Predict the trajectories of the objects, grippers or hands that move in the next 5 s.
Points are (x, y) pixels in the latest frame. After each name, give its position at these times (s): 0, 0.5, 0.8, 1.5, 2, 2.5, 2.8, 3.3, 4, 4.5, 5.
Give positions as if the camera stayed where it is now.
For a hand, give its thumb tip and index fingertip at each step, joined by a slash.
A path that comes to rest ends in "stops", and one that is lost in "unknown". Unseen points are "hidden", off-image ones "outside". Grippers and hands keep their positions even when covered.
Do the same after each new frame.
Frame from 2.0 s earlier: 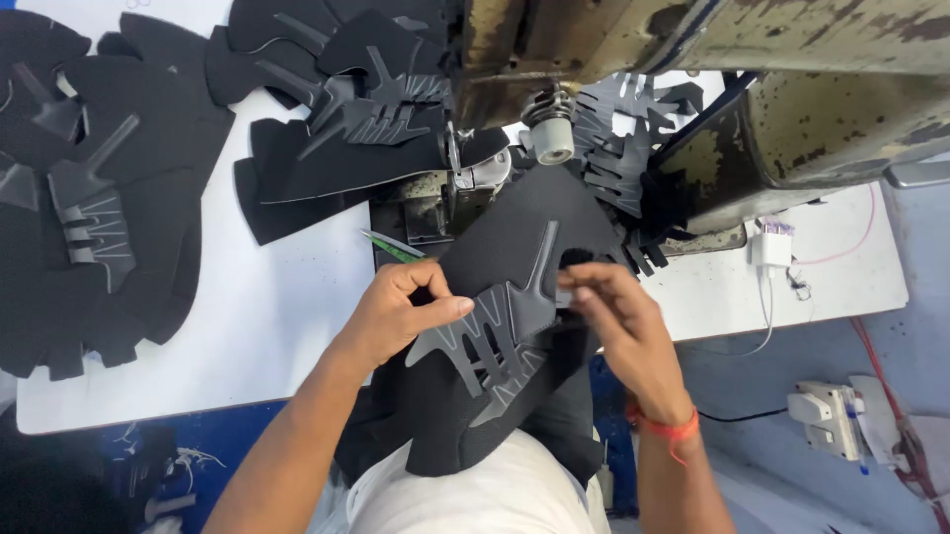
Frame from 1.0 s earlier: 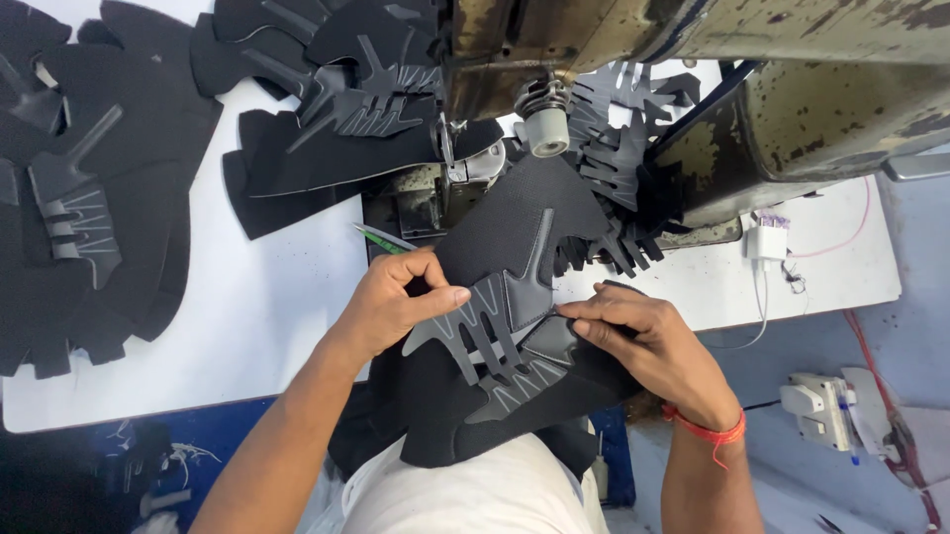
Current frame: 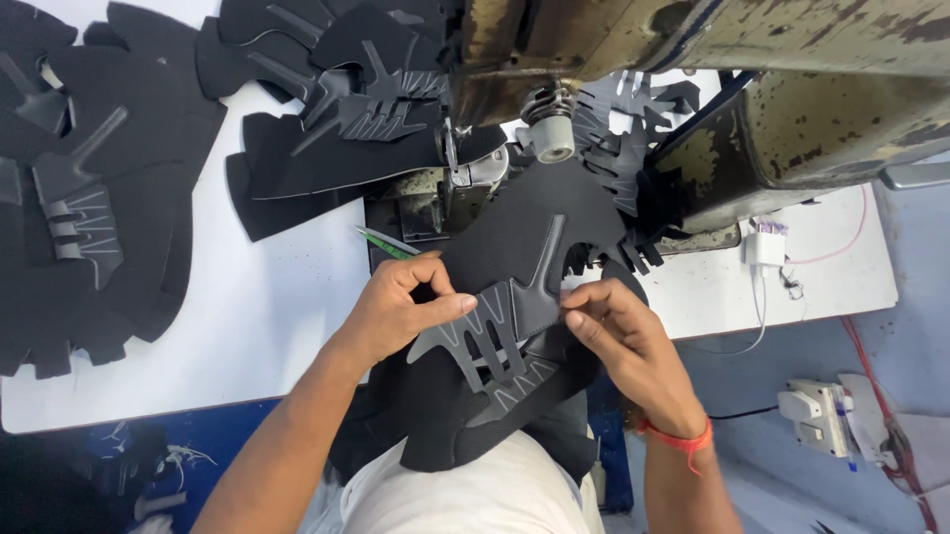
black fabric shoe upper: (505, 314) (501, 314) (502, 315) (497, 314) (495, 313) (487, 309) (484, 305) (417, 277) (397, 228) (406, 221) (407, 230)
grey pronged shoe overlay: (502, 316) (495, 317) (496, 318) (494, 317) (492, 316) (488, 319) (485, 317) (432, 283) (423, 217) (431, 197) (435, 180)
left hand: (470, 306)/(447, 314) (470, 306)/(445, 314) (472, 308)/(446, 314) (471, 309)/(441, 318) (475, 311)/(455, 290) (484, 306)/(485, 243) (477, 304)/(482, 243) (426, 259)/(436, 243) (417, 192)/(436, 173) (427, 170)/(440, 148) (430, 204)/(393, 84)
right hand: (573, 319)/(567, 307) (547, 308)/(529, 289) (545, 313)/(530, 291) (527, 322)/(525, 293) (520, 333)/(538, 313) (517, 337)/(526, 327) (516, 338)/(510, 315) (462, 315)/(460, 282) (448, 245)/(449, 214) (464, 199)/(480, 178) (480, 215)/(469, 193)

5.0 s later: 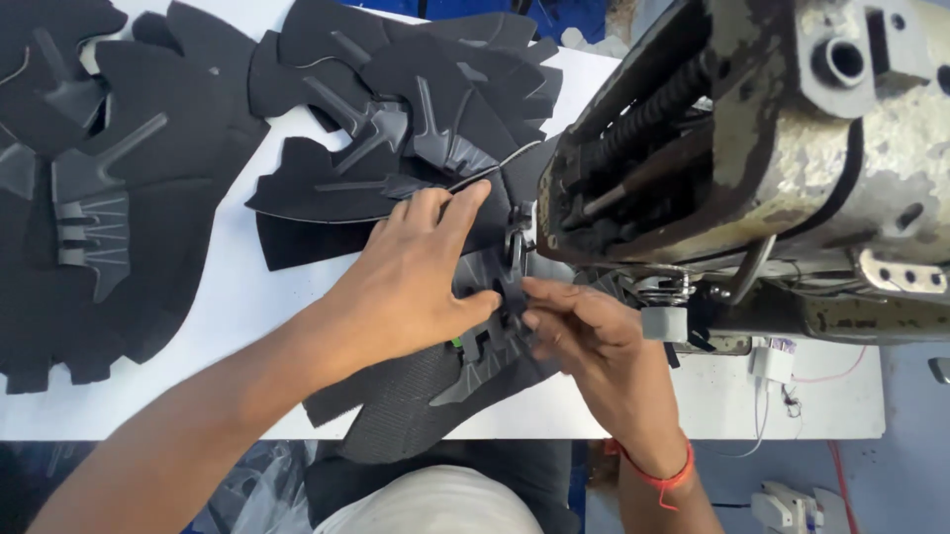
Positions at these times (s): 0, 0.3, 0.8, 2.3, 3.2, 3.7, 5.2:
black fabric shoe upper: (460, 326) (442, 331) (438, 332) (452, 327) (451, 303) (459, 286) (448, 260)
grey pronged shoe overlay: (497, 279) (488, 295) (485, 295) (492, 289) (493, 258) (504, 236) (488, 259)
left hand: (488, 303)/(474, 179) (490, 276)/(469, 186) (482, 275)/(473, 188) (501, 289)/(471, 190) (506, 284)/(481, 172) (505, 277)/(496, 148) (478, 289)/(479, 268)
right hand: (536, 321)/(527, 295) (524, 299)/(517, 258) (527, 298)/(526, 277) (538, 317)/(542, 285) (542, 298)/(541, 269) (545, 276)/(549, 254) (558, 301)/(523, 264)

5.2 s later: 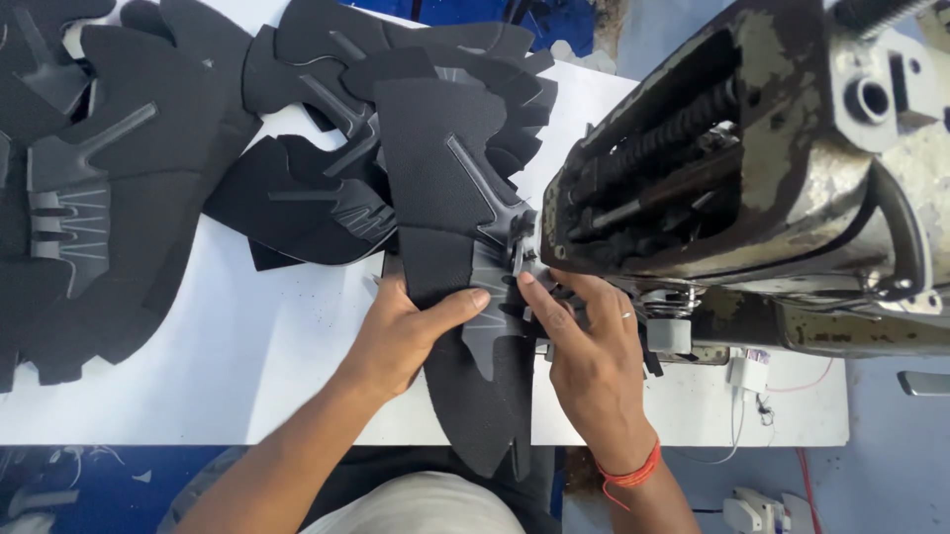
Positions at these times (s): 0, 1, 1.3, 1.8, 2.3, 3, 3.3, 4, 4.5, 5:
black fabric shoe upper: (453, 267) (456, 258) (450, 259) (450, 259) (450, 259) (450, 259) (467, 273) (507, 313) (488, 311) (493, 287)
grey pronged shoe overlay: (494, 267) (499, 261) (494, 261) (494, 261) (494, 261) (494, 261) (502, 254) (528, 277) (509, 267) (507, 248)
black shoe upper with grey overlay: (319, 208) (319, 208) (315, 193) (355, 352) (333, 353) (249, 35) (357, 64) (380, 65) stops
green-handled scissors: (482, 375) (482, 375) (426, 353) (448, 400) (406, 382) (437, 344) (466, 372) stops
left hand: (480, 296)/(480, 274) (474, 294)/(461, 328) (382, 278)/(358, 227) (374, 267)/(374, 163) (366, 285)/(298, 155) (116, 62)/outside (419, 161)/(462, 126) (509, 297)/(482, 205) (494, 284)/(470, 202) (487, 247)/(490, 180)
right hand: (558, 310)/(527, 272) (505, 514)/(497, 506) (470, 386)/(468, 368) (474, 446)/(485, 425) (406, 389)/(451, 363) (461, 383)/(474, 357) (590, 413)/(548, 368) (607, 293)/(592, 279) (580, 286)/(529, 257) (587, 285)/(533, 254)

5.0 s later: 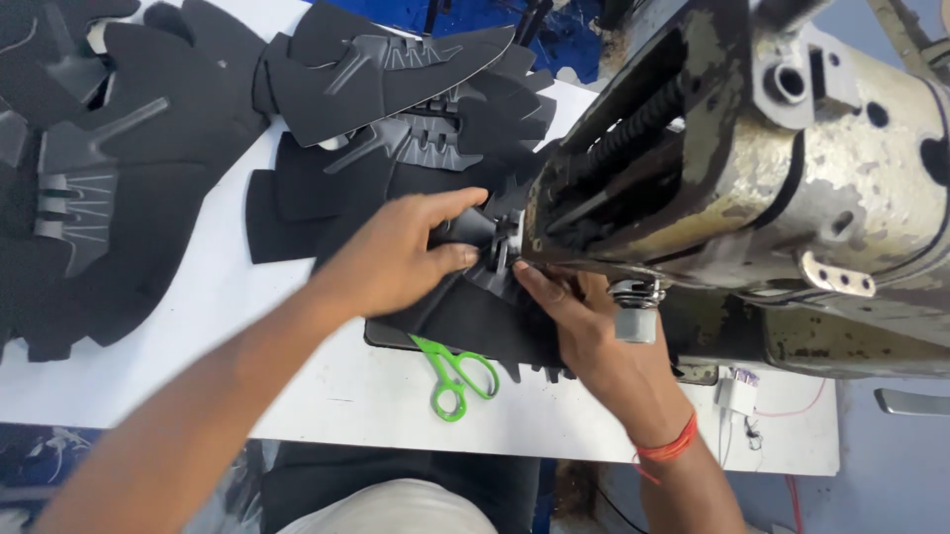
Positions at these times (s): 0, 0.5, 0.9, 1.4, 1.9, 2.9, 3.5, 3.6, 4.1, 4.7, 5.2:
black fabric shoe upper: (475, 297) (480, 302) (474, 306) (453, 296) (442, 301) (430, 304) (424, 312) (420, 314) (418, 313) (428, 311) (432, 312)
grey pronged shoe overlay: (493, 260) (502, 275) (493, 281) (484, 287) (472, 278) (469, 271) (460, 273) (465, 273) (464, 273) (466, 265) (467, 264)
left hand: (476, 258)/(482, 193) (554, 209)/(567, 204) (576, 197)/(583, 176) (460, 276)/(455, 169) (477, 305)/(471, 219) (479, 287)/(475, 227) (465, 278)/(469, 227) (468, 273)/(471, 229) (466, 275)/(468, 236) (485, 289)/(471, 236) (492, 297)/(469, 237)
right hand: (572, 300)/(519, 267) (540, 330)/(516, 282) (541, 329)/(513, 281) (543, 307)/(538, 288) (526, 312)/(523, 288) (509, 310)/(511, 283) (519, 333)/(494, 287) (507, 321)/(496, 289) (499, 302)/(505, 297) (514, 318)/(510, 290) (507, 316)/(497, 298)

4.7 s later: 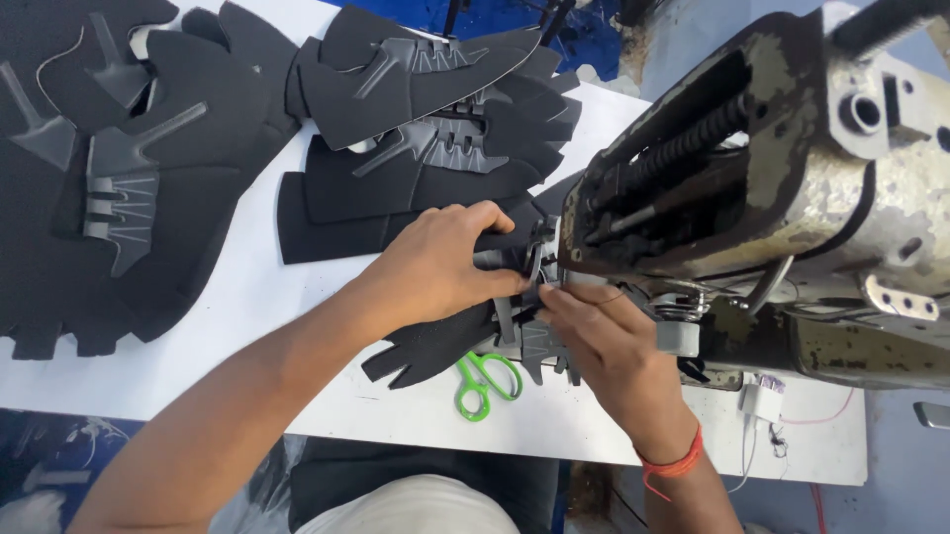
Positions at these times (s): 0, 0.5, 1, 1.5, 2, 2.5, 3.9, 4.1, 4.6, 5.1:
black fabric shoe upper: (475, 309) (477, 310) (480, 310) (498, 285) (491, 290) (483, 291) (482, 276) (482, 266) (492, 260) (492, 235)
grey pronged shoe overlay: (508, 264) (507, 263) (507, 269) (510, 269) (515, 245) (516, 243) (513, 254) (513, 252) (521, 243) (528, 230)
left hand: (519, 287)/(504, 234) (526, 296)/(502, 235) (524, 299)/(495, 231) (526, 298)/(496, 223) (515, 288)/(528, 202) (518, 290)/(540, 191) (507, 295)/(506, 275) (500, 296)/(504, 283) (513, 292)/(513, 275) (513, 286)/(504, 280)
right hand: (549, 317)/(548, 289) (540, 314)/(533, 297) (569, 301)/(554, 275) (583, 303)/(568, 278) (564, 298)/(563, 269) (564, 292)/(567, 270) (581, 320)/(551, 272) (580, 314)/(543, 271) (580, 305)/(548, 266) (575, 315)/(554, 267)

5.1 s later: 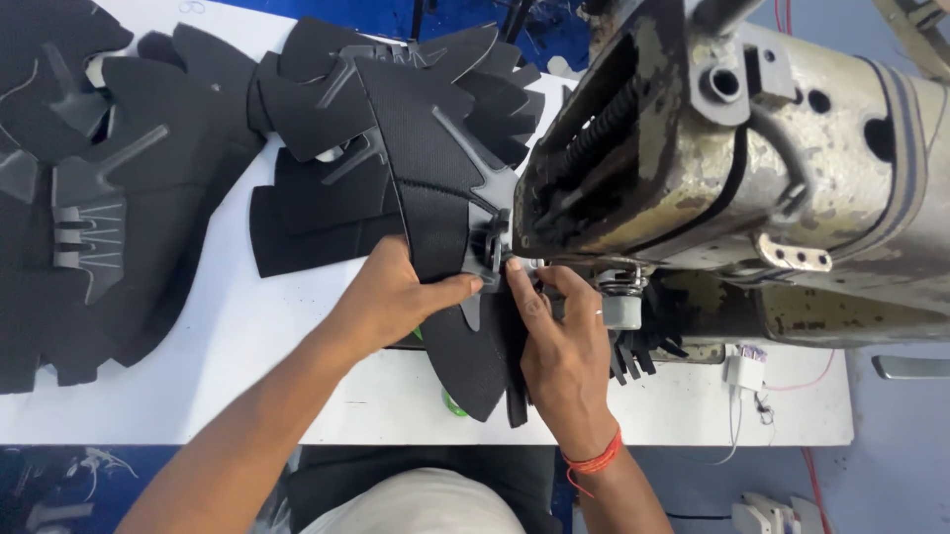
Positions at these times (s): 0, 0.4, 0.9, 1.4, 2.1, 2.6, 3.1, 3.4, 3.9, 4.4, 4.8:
black fabric shoe upper: (453, 237) (455, 248) (435, 302) (425, 306) (472, 265) (471, 258) (478, 258) (454, 311) stops
grey pronged shoe overlay: (487, 230) (484, 249) (459, 265) (450, 266) (496, 257) (488, 257) (486, 268) (471, 272) (474, 270) stops
left hand: (477, 286)/(469, 280) (464, 262)/(450, 238) (506, 318)/(510, 306) (496, 312)/(502, 307) (480, 251)/(483, 249) (495, 229)/(495, 197) (473, 291)/(458, 221) (471, 293)/(464, 241) (479, 300)/(473, 243) (471, 276)/(478, 234) (468, 286)/(478, 234)
right hand: (539, 308)/(512, 263) (563, 348)/(568, 310) (564, 300)/(515, 264) (576, 295)/(512, 265) (538, 314)/(507, 281) (538, 317)/(508, 280) (530, 307)/(520, 288) (514, 312)/(507, 283) (506, 322)/(499, 294) (507, 308)/(502, 283) (506, 305)/(500, 285)

